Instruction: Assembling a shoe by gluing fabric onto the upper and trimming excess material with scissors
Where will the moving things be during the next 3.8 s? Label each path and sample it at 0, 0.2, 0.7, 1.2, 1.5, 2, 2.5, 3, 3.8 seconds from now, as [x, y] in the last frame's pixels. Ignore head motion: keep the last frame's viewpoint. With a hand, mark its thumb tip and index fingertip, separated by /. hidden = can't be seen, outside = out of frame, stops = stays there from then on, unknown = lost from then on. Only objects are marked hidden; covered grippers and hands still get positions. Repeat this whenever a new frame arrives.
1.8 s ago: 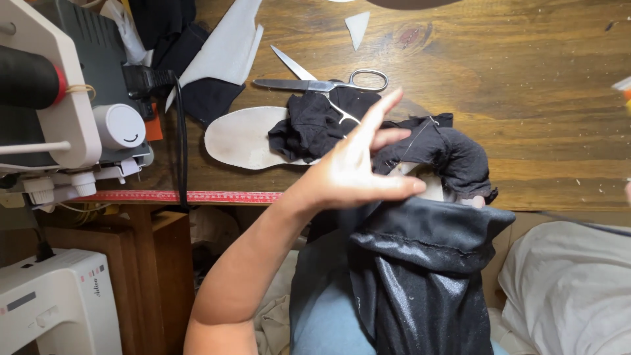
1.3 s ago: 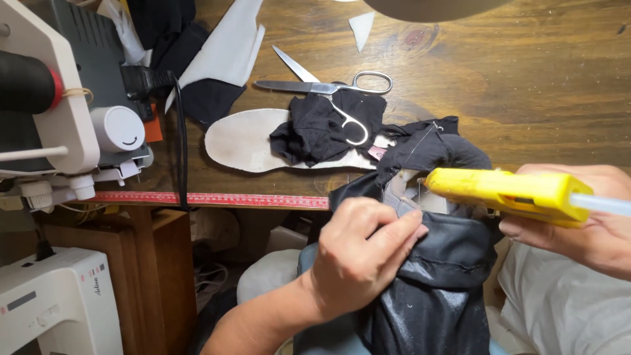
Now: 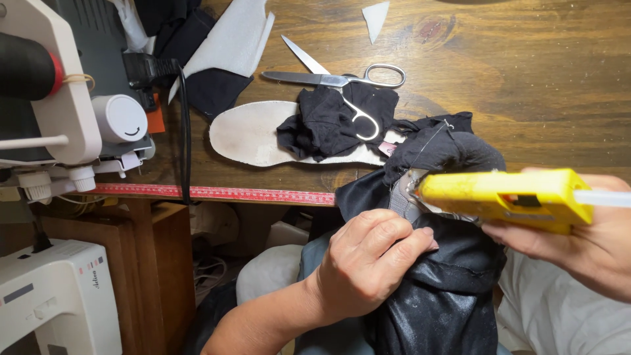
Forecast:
yellow hot glue gun: [505, 195] [522, 197] [524, 197] [534, 202] [619, 170] [602, 128] stops
shoe covered in black fabric: [439, 242] [436, 241] [440, 248] [437, 254] [432, 248] [435, 243] [440, 243] [456, 244] [461, 230]
left hand: [431, 244]/[429, 232] [429, 243]/[427, 232] [426, 243]/[426, 233] [432, 242]/[432, 234] [437, 234]/[432, 211] [389, 118]/[401, 103] [439, 152]/[439, 148] [473, 243]/[423, 208] [444, 215]/[441, 186]
right hand: [492, 230]/[491, 208] [506, 231]/[522, 216] [509, 218]/[521, 215] [521, 228]/[525, 212] [606, 224]/[602, 197] [571, 163]/outside [597, 153]/[624, 123] [430, 168]/[446, 129] [511, 123]/[526, 118]

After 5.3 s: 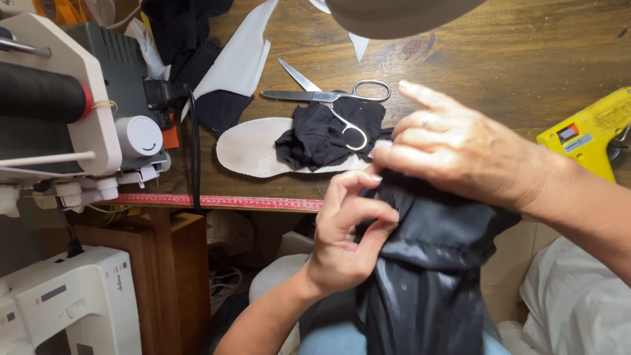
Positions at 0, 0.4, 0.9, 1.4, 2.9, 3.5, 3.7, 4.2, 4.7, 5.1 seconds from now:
shoe covered in black fabric: [432, 227] [411, 199] [408, 191] [399, 189] [392, 179] [399, 184] [403, 182] [384, 184] [374, 182] [376, 181]
metal scissors: [325, 97] [325, 97] [325, 97] [319, 88] outside outside outside [484, 103] [463, 110] [469, 110]
left hand: [390, 217]/[393, 218] [385, 163]/[373, 178] [384, 151]/[375, 123] [377, 151]/[377, 132] [380, 133]/[380, 133] [382, 131]/[391, 123] [384, 132]/[388, 127] [374, 135]/[371, 133] [370, 134]/[366, 132] [367, 132]/[365, 136]
right hand: [398, 153]/[380, 155] [427, 166]/[406, 94] [402, 71]/[412, 68] [366, 102]/[342, 59] outside outside outside [566, 166]/[494, 77] [530, 173]/[468, 90] [534, 172]/[478, 91]

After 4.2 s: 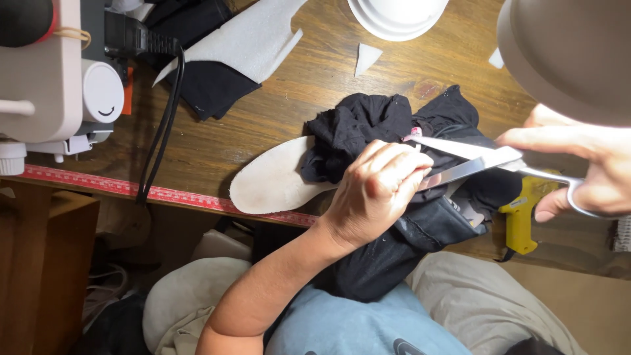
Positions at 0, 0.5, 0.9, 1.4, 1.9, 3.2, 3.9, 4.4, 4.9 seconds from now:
shoe covered in black fabric: [429, 219] [417, 215] [419, 214] [420, 214] [421, 212] [425, 212] [439, 221] [455, 228] [449, 229]
metal scissors: [501, 159] [477, 158] [480, 159] [479, 158] [470, 158] [457, 189] [503, 245] [522, 216] [483, 211]
left hand: [424, 168]/[424, 166] [417, 165]/[419, 163] [416, 163]/[415, 167] [414, 163]/[413, 165] [414, 162]/[416, 165] [410, 168]/[418, 166] [443, 180]/[441, 175] [451, 197]/[452, 193] [444, 198]/[441, 202]
right hand: [536, 220]/[506, 138] [509, 221]/[477, 141] [511, 220]/[483, 143] [513, 223]/[501, 159] [520, 207]/[486, 156] [485, 237]/[448, 224] [525, 282]/[491, 282] [565, 252]/[470, 240] [475, 249]/[457, 239]

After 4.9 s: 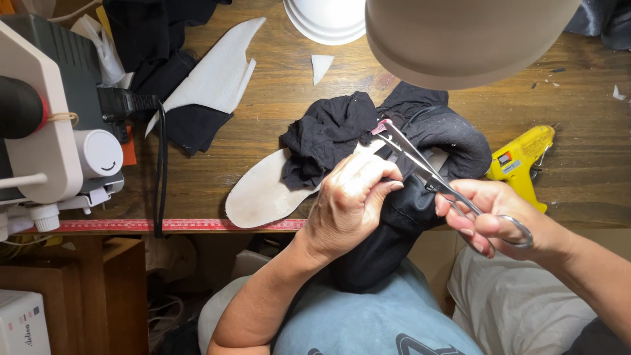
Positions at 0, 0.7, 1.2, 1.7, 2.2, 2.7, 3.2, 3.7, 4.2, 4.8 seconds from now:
shoe covered in black fabric: [406, 207] [429, 226] [430, 227] [397, 202] [396, 204] [397, 210] [392, 201] [434, 120] [423, 127] [405, 124]
metal scissors: [439, 183] [536, 236] [563, 214] [494, 80] [500, 77] stops
small black fabric scrap: [394, 166] [273, 87] stops
left hand: [397, 179]/[393, 183] [437, 178]/[431, 160] [449, 168]/[429, 173] [396, 129]/[396, 129] [397, 145]/[397, 130] [425, 166]/[405, 119] [416, 133]/[429, 117] [457, 177]/[470, 148] [452, 228]/[422, 199] [424, 194]/[414, 188]
right hand: [459, 222]/[443, 216] [539, 301]/[554, 258] [577, 278]/[551, 212] [518, 117]/[510, 88] [485, 111]/[485, 75] [441, 139]/[439, 115] [438, 162]/[460, 138] [444, 176]/[459, 176] [474, 193]/[463, 182] [432, 170]/[434, 167]

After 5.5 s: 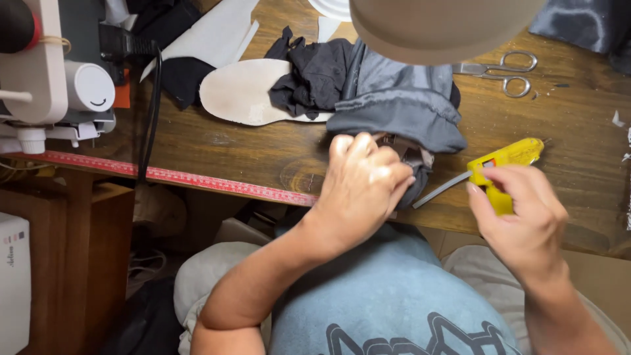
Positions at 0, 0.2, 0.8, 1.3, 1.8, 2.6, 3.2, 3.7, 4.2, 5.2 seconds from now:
yellow hot glue gun: [505, 164] [503, 166] [575, 252] [486, 192] [497, 198] [469, 177] [492, 184] [542, 186] [525, 173] [525, 173]
shoe covered in black fabric: [399, 113] [393, 109] [404, 129] [414, 122] [417, 121] [413, 121] [414, 122] [411, 117] [409, 111] [395, 114]
left hand: [414, 177]/[402, 183] [415, 220]/[401, 185] [423, 204]/[430, 190] [422, 193]/[432, 187] [427, 193]/[434, 186] [420, 194]/[434, 187] [428, 194]/[436, 188] [420, 190]/[430, 185] [409, 176]/[415, 175] [399, 235]/[382, 184]
right hand: [471, 188]/[486, 173] [473, 206]/[530, 168] [552, 285]/[546, 259] [484, 212]/[479, 226] [492, 223]/[481, 196] [464, 201]/[449, 182] [487, 209]/[480, 188] [524, 211]/[567, 188] [511, 201]/[568, 182] [448, 193]/[427, 161]

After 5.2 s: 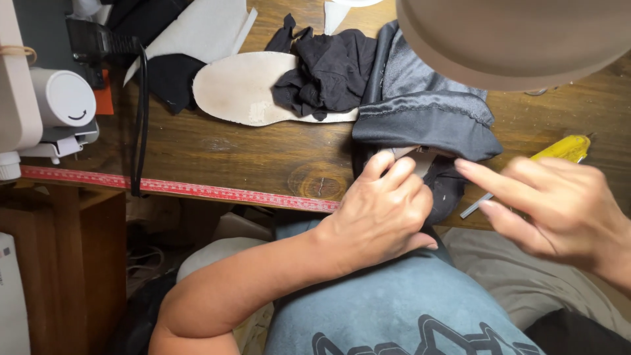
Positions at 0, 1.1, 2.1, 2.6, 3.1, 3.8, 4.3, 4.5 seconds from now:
shoe covered in black fabric: [424, 118] [427, 121] [447, 122] [510, 115] [475, 113] [459, 102] [467, 108] [455, 118]
left hand: [430, 250]/[412, 197] [428, 224]/[421, 189] [436, 228]/[429, 195] [453, 228]/[440, 193] [441, 205]/[435, 185] [425, 206]/[422, 176] [417, 228]/[441, 183] [446, 226]/[421, 188]
right hand: [488, 207]/[463, 172] [464, 197]/[464, 176] [453, 184]/[444, 190] [507, 219]/[493, 192] [488, 188]/[469, 162] [458, 172]/[449, 146] [478, 210]/[490, 180] [452, 199]/[440, 180]

